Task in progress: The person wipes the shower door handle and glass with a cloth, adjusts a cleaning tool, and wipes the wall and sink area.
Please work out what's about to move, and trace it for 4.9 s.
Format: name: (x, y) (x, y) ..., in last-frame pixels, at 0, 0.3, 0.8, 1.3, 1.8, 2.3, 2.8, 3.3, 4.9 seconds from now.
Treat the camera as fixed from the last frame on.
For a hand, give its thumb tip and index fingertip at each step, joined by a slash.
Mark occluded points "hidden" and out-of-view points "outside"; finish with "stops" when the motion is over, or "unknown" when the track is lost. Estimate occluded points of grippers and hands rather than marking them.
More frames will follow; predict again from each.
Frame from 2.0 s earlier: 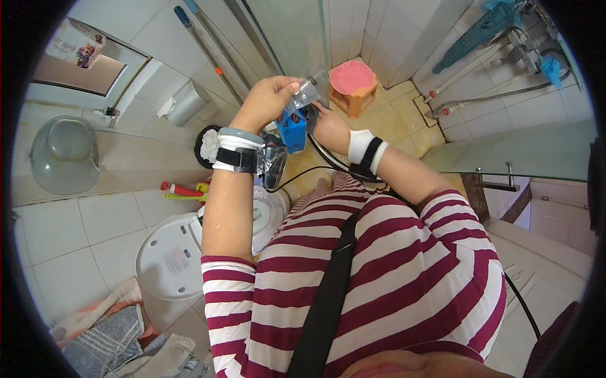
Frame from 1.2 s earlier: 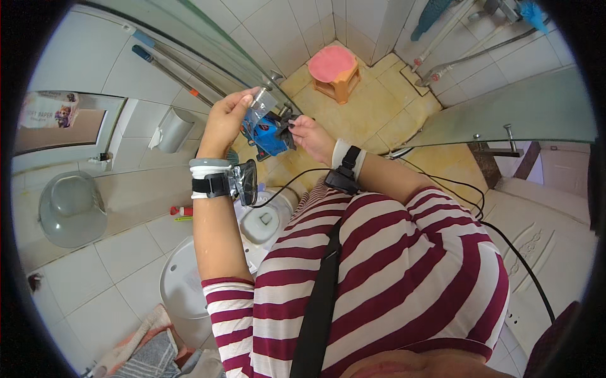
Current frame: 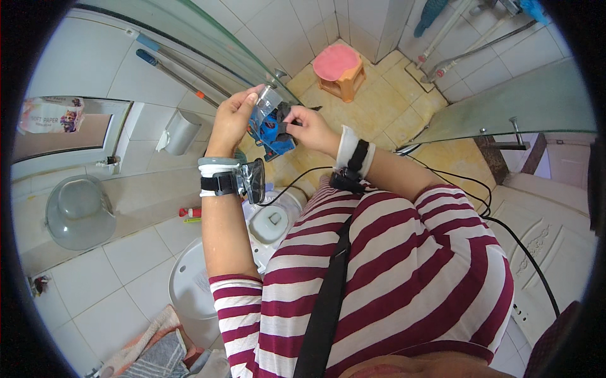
dark grey cloth: (284, 115) (283, 116) (286, 113) (303, 87) (327, 119) (309, 137) (280, 87) (304, 103) (322, 77)
left hand: (254, 93)/(262, 87) (253, 94)/(260, 86) (256, 94)/(263, 88) (261, 93)/(268, 88) (263, 97)/(270, 92) (261, 100)/(269, 92) (250, 113)/(251, 98) outside outside
right hand: (282, 129)/(283, 127) (286, 126)/(286, 124) (294, 127)/(295, 124) (307, 85)/(293, 77) (324, 111)/(319, 114) (315, 124)/(305, 123) (293, 95)/(281, 102) (299, 121)/(297, 107) (314, 79)/(310, 77)

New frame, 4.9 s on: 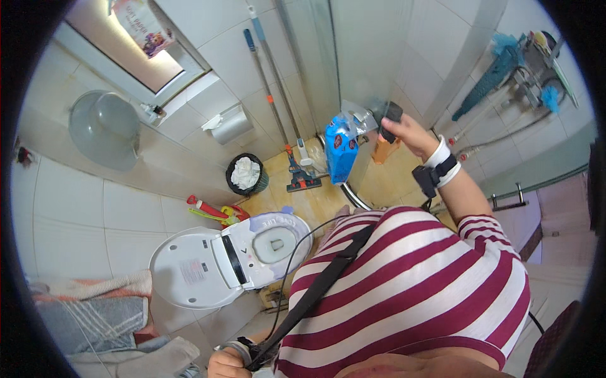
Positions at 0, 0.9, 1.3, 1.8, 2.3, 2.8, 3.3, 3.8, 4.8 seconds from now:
dark grey cloth: (389, 121) (382, 138) (339, 164) (240, 200) (228, 221) (230, 239) (234, 259) (251, 274) (294, 249)
pair of long-handled mops with blue grips: (276, 96) (276, 96) (276, 96) (276, 96) (276, 96) (269, 78) (273, 140) (363, 155) (484, 127)
left hand: outside (216, 361)/(246, 325) (204, 345)/(231, 317) (234, 225)/(212, 199) (220, 220)/(224, 219) (217, 244)/(224, 243) (219, 264)/(226, 261) (234, 277)/(239, 274) (280, 254)/(284, 256)
right hand: (385, 120)/(379, 119) (379, 146)/(375, 127) (352, 166)/(342, 165) (238, 200)/(241, 203) (249, 79)/(276, 60) (261, 70)/(273, 65) (252, 141)/(255, 134) (339, 147)/(346, 147) (499, 89)/(497, 91)

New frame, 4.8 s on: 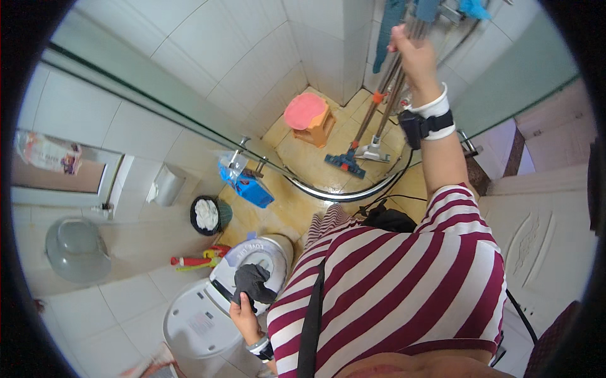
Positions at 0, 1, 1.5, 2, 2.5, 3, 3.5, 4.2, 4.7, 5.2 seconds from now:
dark grey cloth: (253, 283) (253, 297) (220, 292) (204, 277) (153, 244) (119, 225) (130, 182) (128, 188) (141, 152) (142, 152)
pair of long-handled mops with blue grips: (392, 83) (375, 78) (375, 78) (375, 78) hidden hidden hidden hidden hidden hidden
left hand: (242, 293)/(248, 291) (243, 302)/(246, 295) (214, 296)/(218, 290) (197, 283)/(200, 277) (147, 243)/(151, 241) (124, 209)/(122, 215) (141, 177)/(135, 177) (138, 184)/(132, 181) (147, 160)/(145, 153) (148, 158)/(146, 154)
right hand: (394, 29)/(394, 32) (323, 124)/(322, 115) (260, 203)/(257, 199) (225, 206)/(223, 204) (221, 170)/(220, 170) (228, 147)/(229, 144) (201, 133)/(202, 130) (124, 126)/(119, 109) (120, 136)/(115, 113) (124, 137)/(116, 114)

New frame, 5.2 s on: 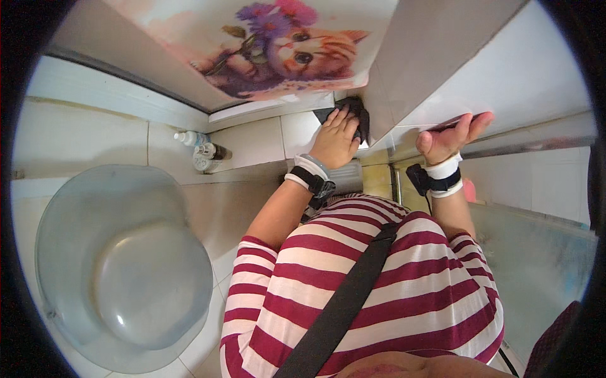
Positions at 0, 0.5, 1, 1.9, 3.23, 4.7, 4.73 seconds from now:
dark grey cloth: (347, 114) (271, 131) (296, 127) (303, 126) (212, 116) (156, 85) (163, 94)
left hand: (355, 138)/(352, 122) (301, 147)/(290, 130) (314, 148)/(315, 127) (288, 138)/(288, 130) (243, 105)/(229, 107) (197, 59)/(152, 64) (207, 70)/(164, 74)

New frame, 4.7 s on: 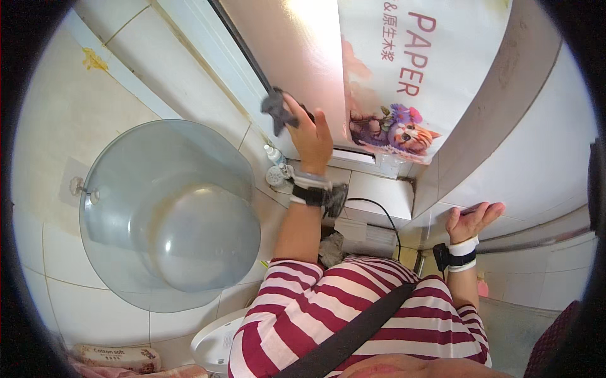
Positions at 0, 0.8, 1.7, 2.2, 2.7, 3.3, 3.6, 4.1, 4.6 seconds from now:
dark grey cloth: (279, 110) (325, 77) (351, 153) (369, 175) (366, 178) (375, 182) (373, 181) (377, 190) (423, 216)
left hand: (321, 111)/(284, 95) (345, 87)/(340, 72) (368, 170)/(367, 158) (373, 178)/(375, 156) (368, 185)/(369, 163) (376, 206)/(376, 191) (373, 204)/(375, 188) (375, 206)/(377, 194) (406, 228)/(414, 222)

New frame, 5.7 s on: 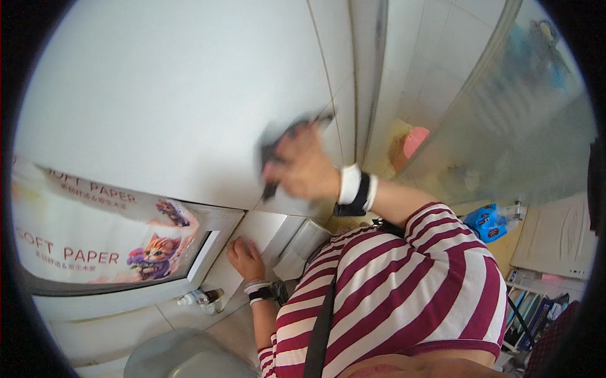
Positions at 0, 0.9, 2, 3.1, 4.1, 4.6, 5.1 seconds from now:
dark grey cloth: (287, 146) (314, 183) (264, 225) (265, 211) (293, 261) (310, 234) (319, 219)
left hand: (250, 242)/(240, 237) (249, 243)/(241, 239) (247, 247)/(237, 241) (317, 289)/(311, 288) (329, 311)/(323, 310) stops
right hand: (286, 176)/(272, 167) (314, 169)/(299, 178) (290, 239)/(270, 224) (278, 240)/(250, 207) (317, 268)/(297, 265) (333, 246)/(311, 243) (337, 231)/(318, 226)

